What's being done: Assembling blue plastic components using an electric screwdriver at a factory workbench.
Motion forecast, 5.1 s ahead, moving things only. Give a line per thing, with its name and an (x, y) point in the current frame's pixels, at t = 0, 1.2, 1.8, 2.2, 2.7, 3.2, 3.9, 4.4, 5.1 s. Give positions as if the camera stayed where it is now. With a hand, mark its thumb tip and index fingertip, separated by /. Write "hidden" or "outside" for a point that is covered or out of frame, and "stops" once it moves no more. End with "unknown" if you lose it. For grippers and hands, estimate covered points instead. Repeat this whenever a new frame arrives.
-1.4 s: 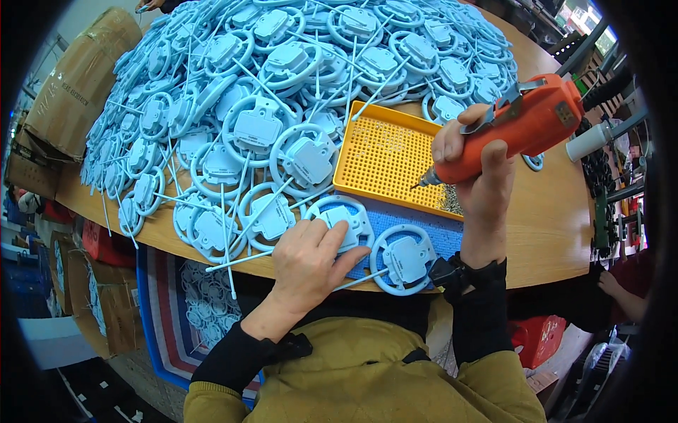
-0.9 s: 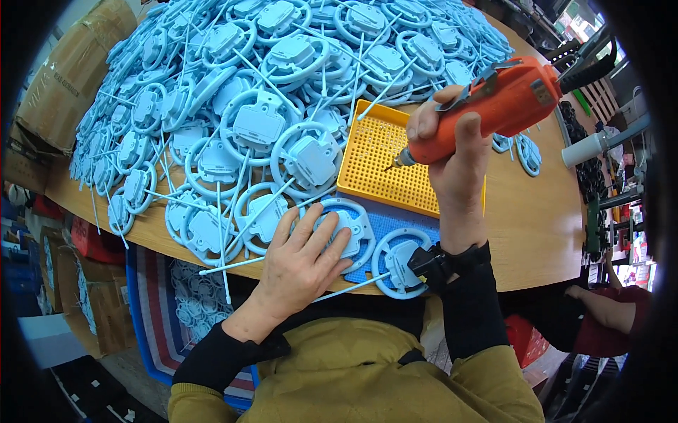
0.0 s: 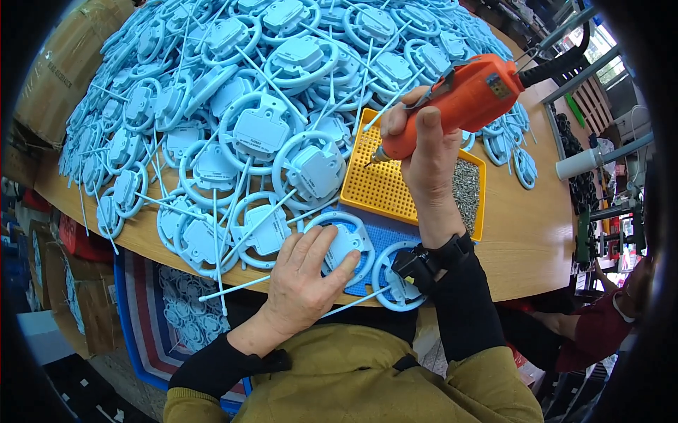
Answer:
orange electric screwdriver: (453, 106) (473, 209) (459, 180) (526, 151) (463, 98) (450, 99) (454, 106) (486, 111) (493, 232)
light blue plastic wheel with rod: (339, 245) (338, 247) (339, 246) (237, 353) hidden hidden hidden hidden hidden
light blue plastic wheel with rod: (400, 276) (400, 276) (400, 276) (400, 276) (407, 277) (302, 334) hidden hidden hidden
light blue plastic wheel with rod: (311, 169) (311, 169) (311, 169) (311, 169) (311, 169) (311, 169) (312, 170) (359, 242) (357, 264)
left hand: (343, 273)/(354, 254) (347, 274)/(347, 257) (347, 275)/(347, 258) (266, 379)/(264, 349) (414, 303)/(402, 269) (306, 355)/(291, 320) (319, 210)/(303, 160) (342, 270)/(329, 212) (362, 287)/(346, 247)
right hand: (428, 111)/(407, 98) (450, 267)/(393, 193) (410, 239)/(384, 183) (536, 169)/(481, 127) (451, 101)/(426, 88) (431, 100)/(412, 94) (432, 109)/(414, 98) (475, 118)/(440, 96) (471, 288)/(419, 221)

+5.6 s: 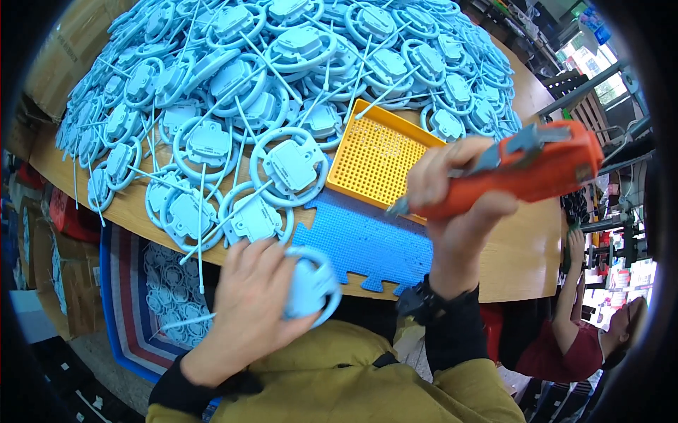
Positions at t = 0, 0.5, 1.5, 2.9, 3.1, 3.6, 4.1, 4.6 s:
orange electric screwdriver: (509, 171) (472, 102) (495, 216) (479, 113) (485, 115) (476, 114) (510, 192) (489, 212)
light blue plastic wheel with rod: (289, 165) (289, 165) (347, 250) hidden hidden hidden hidden hidden
light blue plastic wheel with rod: (207, 146) (207, 146) (207, 146) (200, 149) (190, 139) (281, 219) (347, 247) (350, 249)
left hand: (307, 311)/(287, 266) (283, 271)/(277, 210) (351, 273)/(349, 226) (187, 150)/(167, 151) (184, 129)/(175, 136) (253, 220)/(250, 178) (352, 273)/(343, 225) (357, 272)/(348, 226)
right hand: (494, 200)/(441, 151) (450, 98)/(434, 91) (509, 260)/(435, 193) (466, 113)/(444, 97) (469, 113)/(450, 98) (457, 112)/(441, 103) (540, 231)/(462, 165) (474, 258)/(418, 201)

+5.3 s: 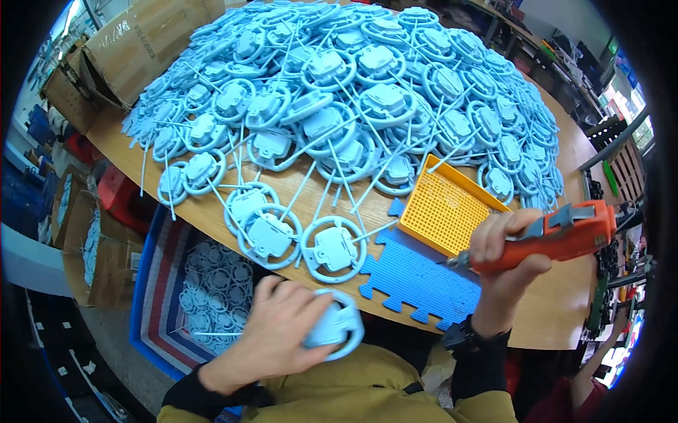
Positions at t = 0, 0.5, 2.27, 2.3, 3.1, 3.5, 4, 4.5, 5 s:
orange electric screwdriver: (546, 238) (532, 180) (519, 251) (519, 250) (539, 248) (524, 188) (511, 159) (506, 157) (539, 222)
light blue plastic wheel with rod: (385, 103) (385, 103) (405, 276) (405, 276) (288, 322) hidden hidden hidden hidden
light blue plastic wheel with rod: (203, 170) (203, 170) (203, 170) (203, 170) (203, 170) (194, 170) (265, 184) (398, 272) (399, 273)
left hand: (330, 345)/(329, 299) (347, 127)/(342, 116) (407, 297)/(406, 257) (407, 297)/(405, 257) (294, 343)/(283, 294) (200, 168)/(186, 154) (259, 209)/(260, 164) (397, 303)/(412, 263) (417, 262)/(413, 244)
right hand: (552, 272)/(508, 225) (527, 180)/(505, 161) (514, 277)/(478, 236) (513, 276)/(477, 236) (557, 270)/(523, 227) (518, 192)/(493, 168) (502, 157)/(485, 147) (494, 156)/(480, 148) (571, 249)/(514, 195)

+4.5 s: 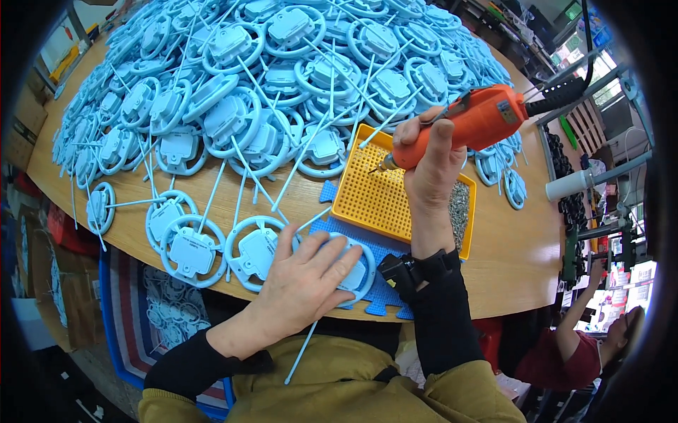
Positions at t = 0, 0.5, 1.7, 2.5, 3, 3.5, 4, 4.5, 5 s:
orange electric screwdriver: (462, 125) (517, 221) (439, 203) (523, 176) (481, 125) (469, 113) (522, 174) (478, 207) (522, 244)
light blue plastic wheel with rod: (101, 208) (101, 208) (101, 208) (102, 195) (193, 211) (351, 268) (350, 276) (350, 276) (358, 262)
left hand: (349, 302)/(358, 257) (363, 258)/(354, 240) (347, 287)/(334, 242) (110, 204)/(108, 196) (186, 253)/(185, 243) (327, 316)/(338, 306) (356, 219)/(355, 204) (357, 259)/(361, 254) (365, 291)/(357, 243)
right hand: (447, 126)/(427, 115) (559, 255)/(481, 184) (399, 246)/(379, 199) (514, 182)/(471, 145) (467, 124)/(444, 111) (449, 108)/(439, 98) (508, 187)/(479, 145) (450, 264)/(449, 249) (521, 285)/(467, 216)

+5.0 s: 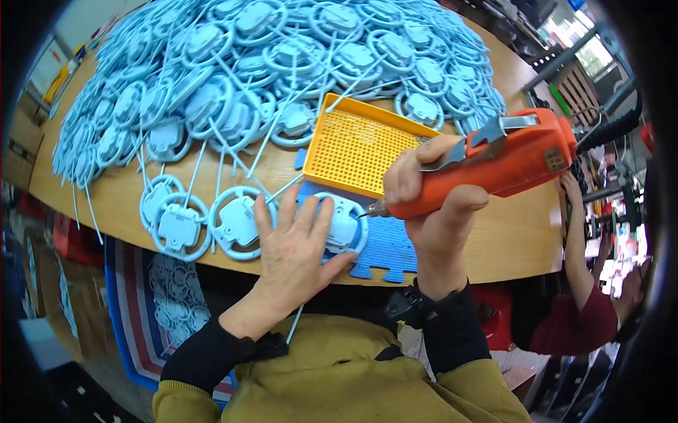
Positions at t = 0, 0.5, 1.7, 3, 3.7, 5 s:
orange electric screwdriver: (482, 164) (436, 153) (417, 75) (368, 154) (309, 152) (445, 100)
light blue plastic wheel with rod: (243, 221) (243, 221) (239, 223) (307, 233) (305, 241) hidden
left hand: (347, 256)/(330, 205) (346, 257)/(335, 207) (250, 252)/(234, 201) (315, 252)/(303, 174) (314, 259)/(316, 197) (237, 193)/(191, 155)
right hand: (487, 204)/(419, 149) (420, 194)/(380, 153) (398, 74)/(385, 71) (324, 221)/(305, 153) (233, 238)/(259, 197) (453, 115)/(409, 93)

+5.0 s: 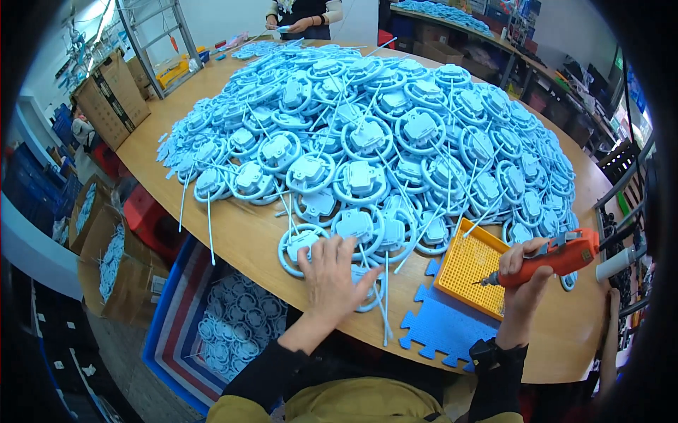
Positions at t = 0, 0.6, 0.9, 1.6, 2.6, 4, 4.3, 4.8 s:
orange electric screwdriver: (549, 259) (548, 233) (541, 232) (546, 237) (523, 301) (528, 224) (548, 228) (546, 294)
light blue plastic wheel with rod: (357, 226) (442, 304) (436, 321) (441, 322) (438, 323) hidden hidden hidden
light blue plastic wheel with rod: (355, 286) (355, 286) (355, 286) (355, 286) (355, 286) (359, 290) (428, 320) (433, 321)
left hand: (377, 275)/(351, 232) (415, 334)/(449, 290) (411, 349)/(446, 334) (433, 343)/(440, 305) (441, 340)/(440, 303) (354, 310)/(346, 276) (427, 339)/(419, 307) (446, 319)/(447, 302)
right hand: (552, 274)/(529, 246) (530, 231)/(524, 221) (522, 230)/(518, 220) (532, 237)/(525, 221) (504, 318)/(496, 296) (515, 220)/(508, 216) (537, 223)/(528, 214) (553, 309)/(531, 279)

